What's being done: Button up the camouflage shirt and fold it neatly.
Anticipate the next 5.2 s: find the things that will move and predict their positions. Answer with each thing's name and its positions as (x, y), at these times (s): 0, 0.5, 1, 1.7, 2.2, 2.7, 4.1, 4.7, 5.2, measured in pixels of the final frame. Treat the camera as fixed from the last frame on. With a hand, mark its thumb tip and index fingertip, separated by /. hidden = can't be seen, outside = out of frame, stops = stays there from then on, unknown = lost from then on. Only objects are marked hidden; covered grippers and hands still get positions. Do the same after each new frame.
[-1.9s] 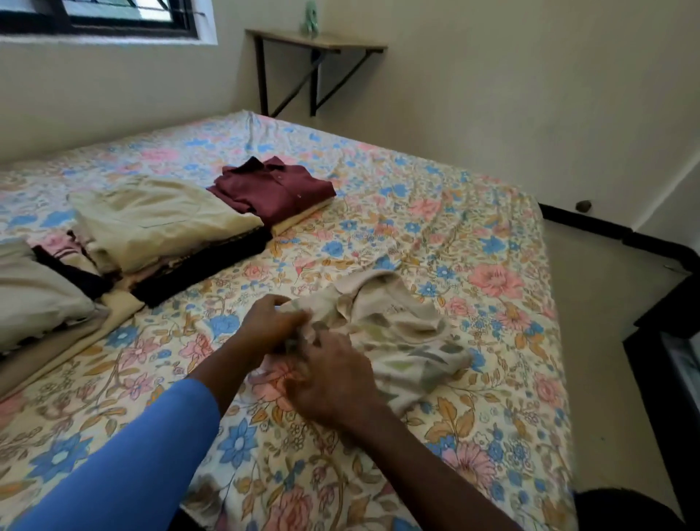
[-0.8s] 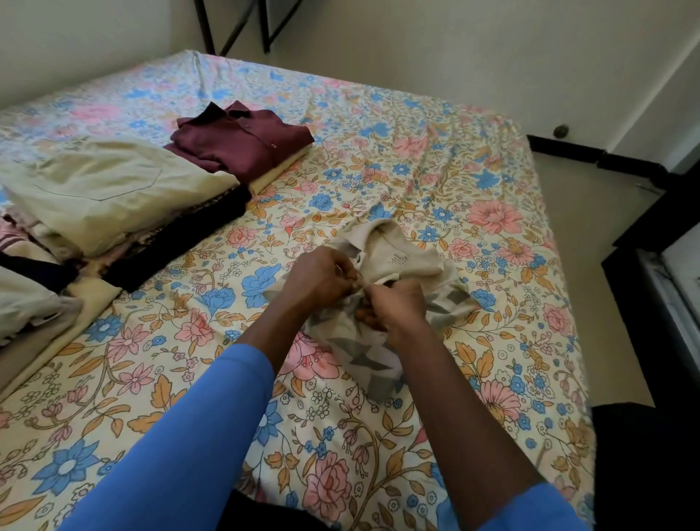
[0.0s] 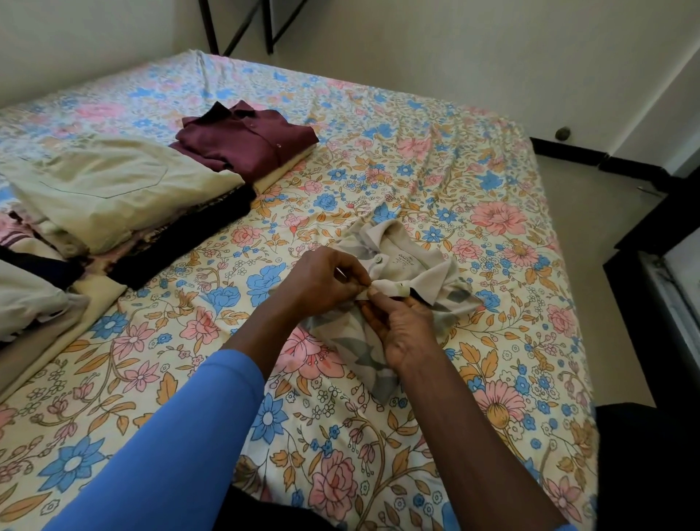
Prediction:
left hand: (355, 289)/(366, 283) (371, 297)/(376, 286) (357, 281)/(354, 261) (358, 281)/(367, 268) (367, 287)/(374, 280) (380, 265)/(381, 265) (361, 275)/(375, 270) (378, 269)/(377, 269) (385, 268)/(382, 269)
right hand: (366, 292)/(374, 286) (365, 301)/(375, 292) (368, 294)/(381, 296) (369, 288)/(376, 290) (394, 266)/(388, 277) (385, 268)/(386, 279) (383, 281)/(391, 282) (386, 267)/(388, 271) (385, 279)/(388, 276)

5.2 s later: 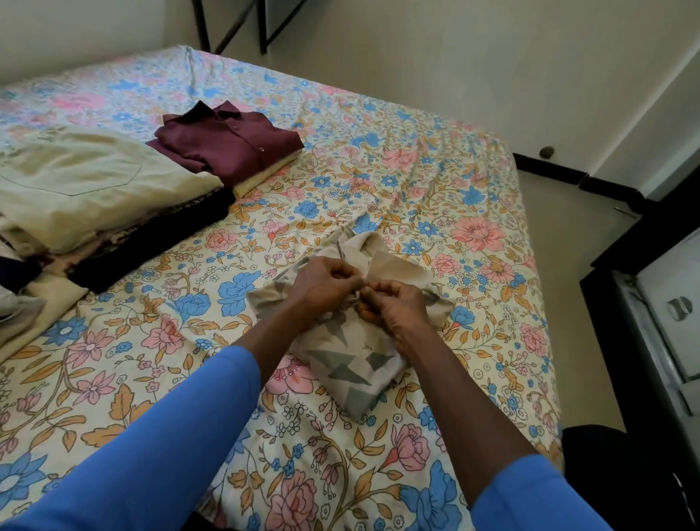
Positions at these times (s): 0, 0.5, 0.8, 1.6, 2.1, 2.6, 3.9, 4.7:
camouflage polo shirt: (352, 317) (362, 319) (353, 310) outside outside outside outside outside
left hand: (361, 281)/(358, 282) (341, 270)/(303, 255) (318, 273)/(313, 262) outside outside outside outside outside
right hand: (361, 292)/(364, 289) (403, 314)/(441, 320) (390, 298)/(401, 294) outside outside outside outside outside

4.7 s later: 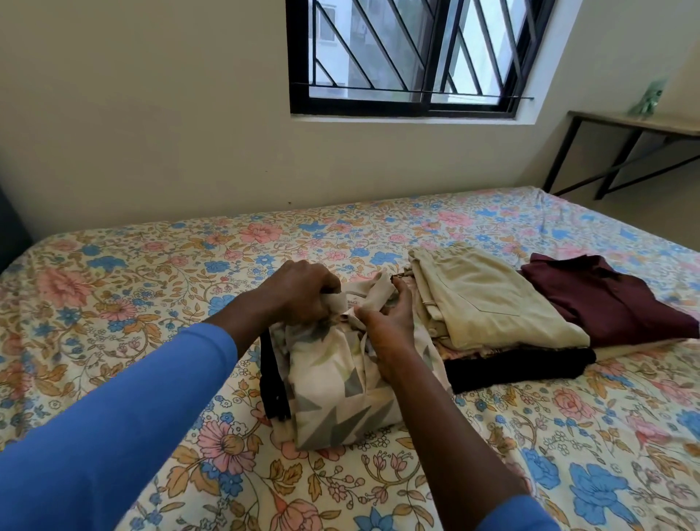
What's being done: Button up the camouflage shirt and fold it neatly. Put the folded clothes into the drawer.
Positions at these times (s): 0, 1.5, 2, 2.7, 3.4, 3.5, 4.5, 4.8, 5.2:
camouflage polo shirt: (350, 367) (362, 348) stops
left hand: (325, 307)/(334, 303) (338, 285)/(321, 268) outside unknown
right hand: (357, 311)/(392, 277) (389, 311)/(411, 276) outside unknown

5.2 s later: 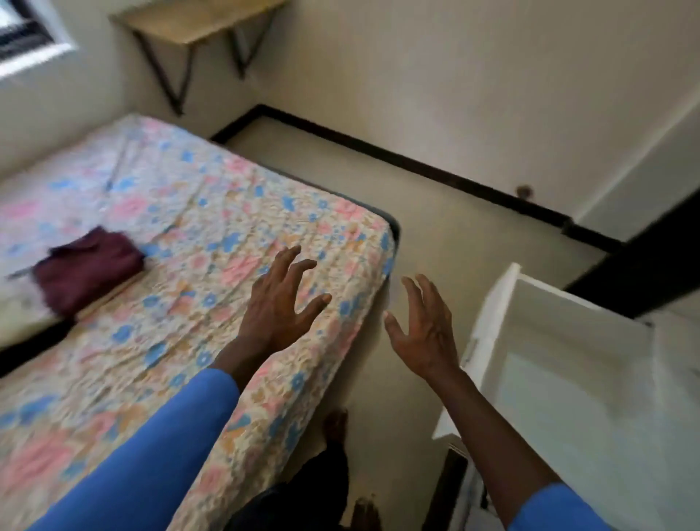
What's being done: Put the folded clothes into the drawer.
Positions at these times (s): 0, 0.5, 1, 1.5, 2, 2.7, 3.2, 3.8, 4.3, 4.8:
camouflage polo shirt: outside outside outside outside outside outside (67, 365) (538, 372) (551, 385) (543, 381)
stack of folded grey, black and beige clothes: hidden hidden hidden hidden outside outside outside (542, 280) (595, 363) (560, 335)
left hand: (318, 297)/(304, 266) outside outside outside outside outside (13, 364)/(46, 333) (542, 335)/(539, 311) (583, 364)/(577, 353) (537, 315)/(543, 296)
right hand: (379, 314)/(397, 283) (95, 438)/(109, 400) outside outside outside outside (130, 365)/(156, 335) (547, 403)/(566, 414) (531, 396)/(524, 397) (535, 349)/(558, 353)

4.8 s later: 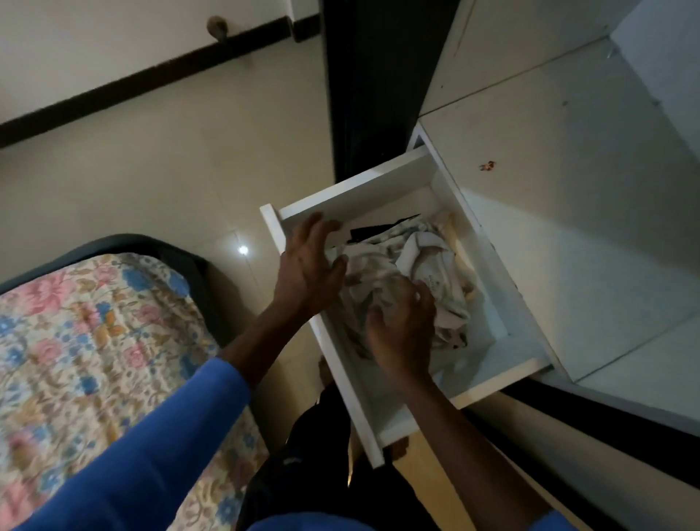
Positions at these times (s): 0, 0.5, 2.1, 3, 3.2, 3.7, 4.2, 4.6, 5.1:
white drawer with metal handle: (399, 301) (402, 304) (453, 266) stops
white drawer with metal handle: hidden hidden (422, 278) (414, 269) (413, 267) (405, 287) (385, 302) (373, 305) (373, 305)
left hand: (339, 264)/(327, 230) (323, 305)/(326, 312) (422, 263)/(426, 271) unknown
right hand: (369, 306)/(389, 281) (351, 393)/(349, 369) unknown

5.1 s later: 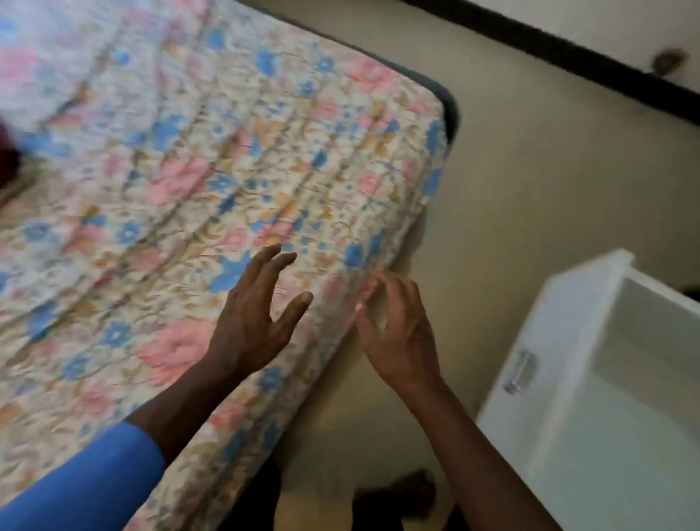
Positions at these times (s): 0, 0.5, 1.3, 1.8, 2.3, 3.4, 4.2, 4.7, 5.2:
folded maroon shirt with cream garment: hidden outside outside outside hidden (647, 445) (675, 433) hidden hidden
white drawer with metal handle: (602, 405) (602, 405) (602, 405) (602, 405) (602, 405) (602, 405) (654, 414) outside (686, 463)
left hand: (308, 291)/(293, 254) outside outside outside unknown
right hand: (360, 307)/(375, 277) (8, 297)/(12, 289) outside outside unknown

